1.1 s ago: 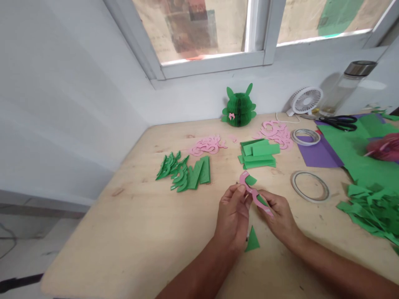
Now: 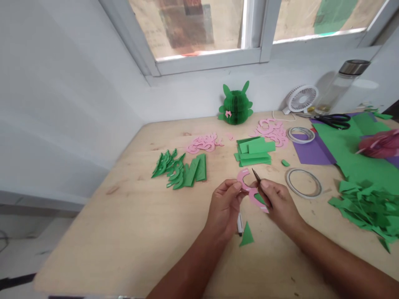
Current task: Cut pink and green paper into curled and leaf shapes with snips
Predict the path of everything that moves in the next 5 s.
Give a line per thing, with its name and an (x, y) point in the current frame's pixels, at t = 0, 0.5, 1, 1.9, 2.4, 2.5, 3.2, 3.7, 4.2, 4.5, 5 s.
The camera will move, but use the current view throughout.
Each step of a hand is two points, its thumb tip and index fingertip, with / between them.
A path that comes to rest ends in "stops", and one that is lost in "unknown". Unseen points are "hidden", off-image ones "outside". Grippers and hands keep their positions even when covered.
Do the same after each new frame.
pink curled paper cutout with green backing: (252, 190) (257, 198) (258, 200) (255, 199) (256, 199) (256, 199) (254, 198) (247, 201) (238, 206) (238, 206) (235, 204)
thread snips with blue handles: (259, 183) (268, 181) (268, 181) (269, 178) (273, 177) (273, 177) (273, 177) (269, 180) (258, 196) stops
left hand: (242, 184)/(240, 186) (250, 189)/(248, 191) (252, 191)/(249, 192) (251, 191)/(250, 193) (251, 192)/(251, 193) (251, 192)/(251, 194) (252, 190)/(250, 192) (248, 191)/(244, 194) (242, 196)/(239, 197) stops
right hand: (260, 181)/(254, 194) (255, 189)/(256, 190) (254, 190)/(257, 194) (262, 183)/(260, 186) (259, 182)/(262, 188) (260, 182)/(262, 188) (259, 182)/(263, 188) (266, 174)/(259, 182) (260, 200)/(264, 211) stops

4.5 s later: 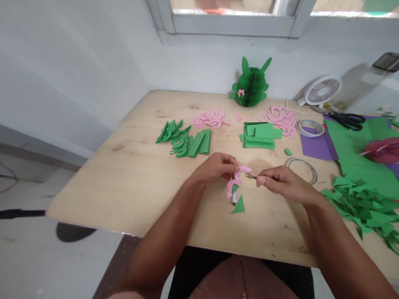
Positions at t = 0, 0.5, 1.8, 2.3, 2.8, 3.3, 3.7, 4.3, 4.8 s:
pink curled paper cutout with green backing: (236, 179) (234, 177) (231, 182) (231, 183) (229, 185) (228, 187) (228, 187) stops
thread snips with blue handles: (256, 178) (255, 175) (250, 179) (250, 180) (248, 183) (247, 183) stops
left hand: (243, 172)/(239, 172) (240, 170)/(238, 170) (236, 176)/(235, 176) (237, 178)/(236, 177) (237, 180)/(235, 180) (237, 182)/(235, 181) (236, 182)/(235, 181) (236, 183)/(234, 182) (236, 186)/(234, 184)
right hand: (256, 181)/(260, 192) (255, 179)/(260, 191) (250, 180)/(259, 192) (250, 180)/(256, 194) (249, 183)/(254, 196) (248, 184)/(254, 198) (248, 184)/(254, 198) (247, 186)/(254, 200) (247, 191)/(255, 201)

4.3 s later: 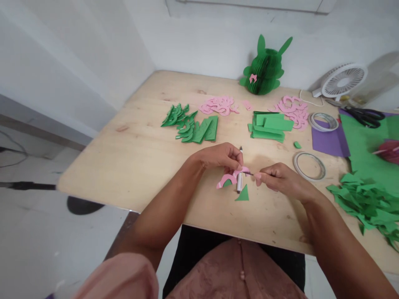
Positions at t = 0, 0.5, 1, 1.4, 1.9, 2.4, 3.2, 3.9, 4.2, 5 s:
pink curled paper cutout with green backing: (233, 176) (232, 178) (233, 177) (232, 177) (231, 178) (231, 179) (229, 180) (229, 182) stops
thread snips with blue handles: (253, 174) (252, 176) (251, 177) (252, 177) (251, 177) (251, 178) (250, 180) stops
left hand: (243, 172)/(241, 171) (242, 175)/(240, 173) (242, 174)/(240, 173) (242, 174)/(240, 173) (242, 176)/(239, 174) (241, 176)/(239, 174) (241, 179)/(238, 178) (240, 181)/(238, 179) (240, 180)/(238, 179) (240, 183)/(237, 181)
right hand: (254, 175)/(259, 190) (253, 180)/(260, 191) (253, 181)/(260, 191) (252, 179)/(259, 191) (252, 179)/(259, 192) (251, 179)/(257, 192) (250, 183)/(259, 193) stops

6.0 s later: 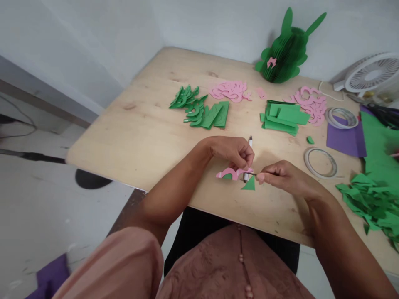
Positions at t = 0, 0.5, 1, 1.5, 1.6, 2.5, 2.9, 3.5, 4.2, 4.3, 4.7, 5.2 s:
right hand: (256, 177)/(262, 188) (257, 179)/(271, 188) (256, 176)/(264, 187) (258, 176)/(267, 187) (257, 176)/(267, 187) (259, 174)/(268, 186) (257, 174)/(264, 186) stops

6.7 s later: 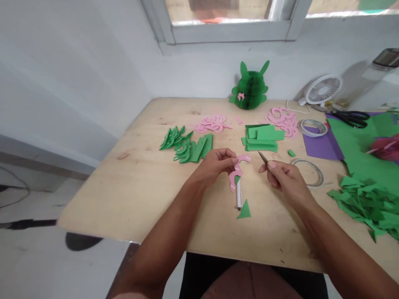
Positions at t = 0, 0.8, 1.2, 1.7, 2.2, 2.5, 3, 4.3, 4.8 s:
pink curled paper cutout with green backing: (237, 170) (251, 177) (251, 175) (251, 176) (251, 177) (251, 177) (251, 177) (254, 168) (253, 167)
thread snips with blue handles: (267, 164) (274, 162) (277, 162) (276, 162) (275, 162) (274, 163) (272, 164) (256, 168) (256, 167)
left hand: (241, 162)/(236, 162) (254, 170)/(249, 171) (252, 172)/(251, 172) (253, 173)/(249, 176) (253, 174)/(249, 177) (253, 172)/(250, 173) (252, 172)/(249, 175) (248, 161)/(245, 163) (248, 161)/(246, 162)
right hand: (268, 161)/(261, 173) (260, 166)/(262, 171) (263, 165)/(265, 171) (262, 165)/(264, 170) (261, 166)/(263, 170) (261, 166)/(262, 172) (259, 167)/(261, 173) (257, 169)/(261, 185) (258, 169)/(262, 185)

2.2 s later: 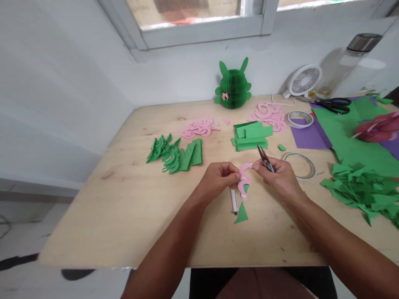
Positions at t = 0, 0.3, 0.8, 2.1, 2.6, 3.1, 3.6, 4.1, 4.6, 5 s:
pink curled paper cutout with green backing: (243, 179) (243, 179) (243, 179) (244, 170) stops
thread snips with blue handles: (266, 160) (264, 161) (263, 162) (247, 169) (247, 168) (245, 167) stops
left hand: (245, 176)/(241, 179) (244, 174)/(242, 175) (244, 174)/(241, 177) (237, 164)/(235, 166) stops
right hand: (252, 166)/(255, 170) (252, 166)/(254, 171) (250, 168)/(253, 173) (248, 170)/(254, 186) (249, 170)/(255, 186) (248, 170)/(250, 186) (247, 171)/(250, 187) (247, 171)/(243, 184) stops

